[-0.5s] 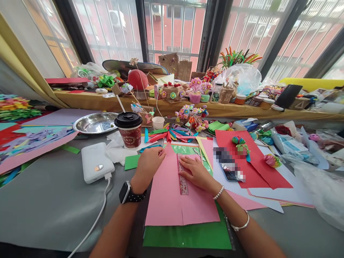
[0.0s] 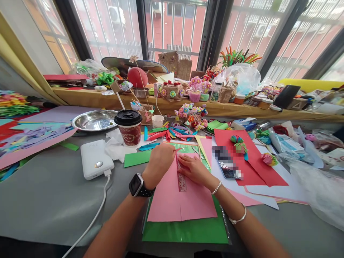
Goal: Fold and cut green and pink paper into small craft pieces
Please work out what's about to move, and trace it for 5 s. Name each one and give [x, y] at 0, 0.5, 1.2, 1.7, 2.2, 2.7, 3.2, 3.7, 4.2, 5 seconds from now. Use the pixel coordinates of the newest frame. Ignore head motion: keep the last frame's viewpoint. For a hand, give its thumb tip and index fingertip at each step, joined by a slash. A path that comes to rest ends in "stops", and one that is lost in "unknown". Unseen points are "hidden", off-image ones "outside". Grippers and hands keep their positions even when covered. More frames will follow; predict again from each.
pink paper sheet: [180, 188] [182, 191] [182, 180] [187, 190] [188, 191] [191, 192] [192, 192] [193, 191] [193, 171] [192, 165]
smaller pink paper piece: hidden hidden hidden hidden hidden hidden [194, 162] [191, 159] [183, 160] [197, 174]
floral patterned ruler: [181, 174] [180, 176] [179, 178] [178, 183] [178, 188] [177, 191] [179, 188] [180, 185] [180, 191] [181, 197]
left hand: [174, 150]/[172, 157] [181, 153]/[178, 158] [160, 160]/[158, 168] [168, 160]/[171, 167] [170, 160]/[174, 166] [177, 165]/[176, 170] [170, 188]/[177, 193] [169, 177]/[169, 186] [166, 171]/[165, 178] [178, 184]/[178, 193]

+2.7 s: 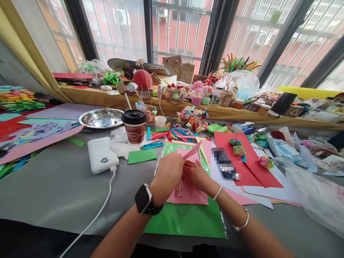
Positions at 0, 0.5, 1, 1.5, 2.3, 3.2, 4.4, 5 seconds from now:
pink paper sheet: [192, 188] [194, 188] [194, 187] [195, 169] [193, 163] [195, 178] stops
smaller pink paper piece: hidden [196, 160] [193, 158] [185, 158] [198, 171] [192, 147] [188, 147] [196, 153]
floral patterned ruler: [179, 187] [181, 184] [183, 182] [182, 187] [183, 192] [183, 179] stops
left hand: [180, 163]/[178, 167] [173, 183]/[179, 189] [172, 173]/[172, 182] [170, 168]/[168, 175] [181, 180]/[180, 189] [182, 148]/[181, 151] [186, 146]/[186, 143] [189, 151]/[191, 151]
right hand: [181, 172]/[177, 168] [185, 172]/[177, 162] [186, 169]/[184, 169] [184, 180]/[181, 167] [184, 181]/[179, 167] [199, 146]/[194, 142] [200, 157]/[192, 138] [202, 146]/[198, 145]

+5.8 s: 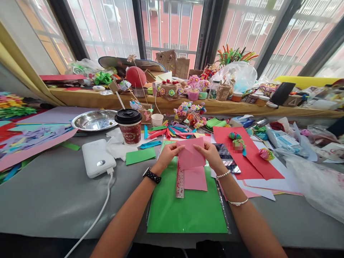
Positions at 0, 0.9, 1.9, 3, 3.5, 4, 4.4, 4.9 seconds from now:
smaller pink paper piece: [191, 153] [191, 154] [195, 167] [190, 174] [184, 170] [176, 160] [186, 168] [177, 154]
left hand: [186, 147]/[186, 148] [184, 146]/[186, 146] [188, 159]/[185, 162] [188, 153]/[186, 156] [184, 150]/[182, 153] [177, 143]/[173, 147] [187, 150]/[183, 154] [174, 141]/[170, 145]
right hand: [195, 146]/[194, 145] [199, 144]/[199, 147] [196, 148]/[196, 150] [193, 155]/[191, 159] [193, 156]/[191, 159] [198, 151]/[196, 154] [191, 152]/[190, 156] [200, 143]/[198, 146]

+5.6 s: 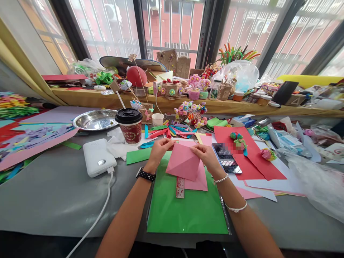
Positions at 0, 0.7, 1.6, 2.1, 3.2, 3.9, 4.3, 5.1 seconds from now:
smaller pink paper piece: [184, 162] [181, 160] [187, 165] [183, 160] [184, 152] [185, 145] [187, 141] [180, 144]
left hand: [175, 141]/[175, 144] [179, 146]/[178, 148] [183, 149]/[184, 152] [178, 145]/[178, 148] [177, 142]/[177, 144] [174, 141]/[172, 135] [176, 142]/[173, 135] unknown
right hand: [192, 148]/[190, 152] [201, 143]/[199, 146] [194, 150]/[192, 152] [199, 144]/[196, 146] [195, 146]/[193, 148] [195, 146]/[195, 149] [197, 143]/[196, 147] [188, 151]/[188, 154]

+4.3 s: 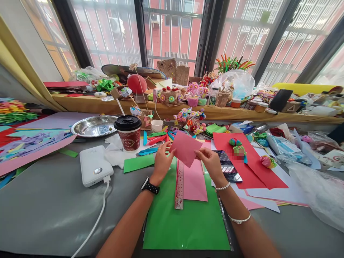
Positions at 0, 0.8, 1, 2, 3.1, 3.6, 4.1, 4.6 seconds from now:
smaller pink paper piece: [186, 148] [179, 151] [178, 152] [187, 145] [191, 152] [192, 154] stops
right hand: [196, 151]/[196, 154] [187, 159]/[187, 162] [185, 160]/[187, 164] [191, 142]/[191, 137] [195, 145]/[190, 144] stops

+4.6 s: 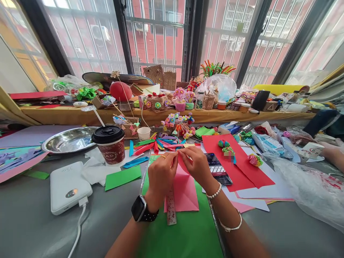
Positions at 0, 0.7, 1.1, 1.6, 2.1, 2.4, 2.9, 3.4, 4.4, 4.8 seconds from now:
smaller pink paper piece: [180, 163] [177, 197] [179, 198] [178, 197] [178, 201] [178, 200] [179, 199] [178, 200] [178, 199] [170, 179]
left hand: [176, 156]/[177, 155] [176, 177]/[175, 180] [177, 178]/[176, 181] [177, 177]/[176, 180] [176, 184]/[166, 186] [177, 182]/[167, 185] [177, 182]/[166, 185] [176, 183]/[171, 186] [173, 190]/[166, 190] [166, 169]/[166, 169]
right hand: [182, 154]/[177, 153] [179, 179]/[189, 183] [180, 179]/[190, 182] [181, 179]/[187, 184] [181, 182]/[192, 182] [181, 181]/[187, 185] [182, 181]/[183, 186] [182, 182]/[185, 185] [185, 180]/[187, 180] [190, 161]/[191, 158]

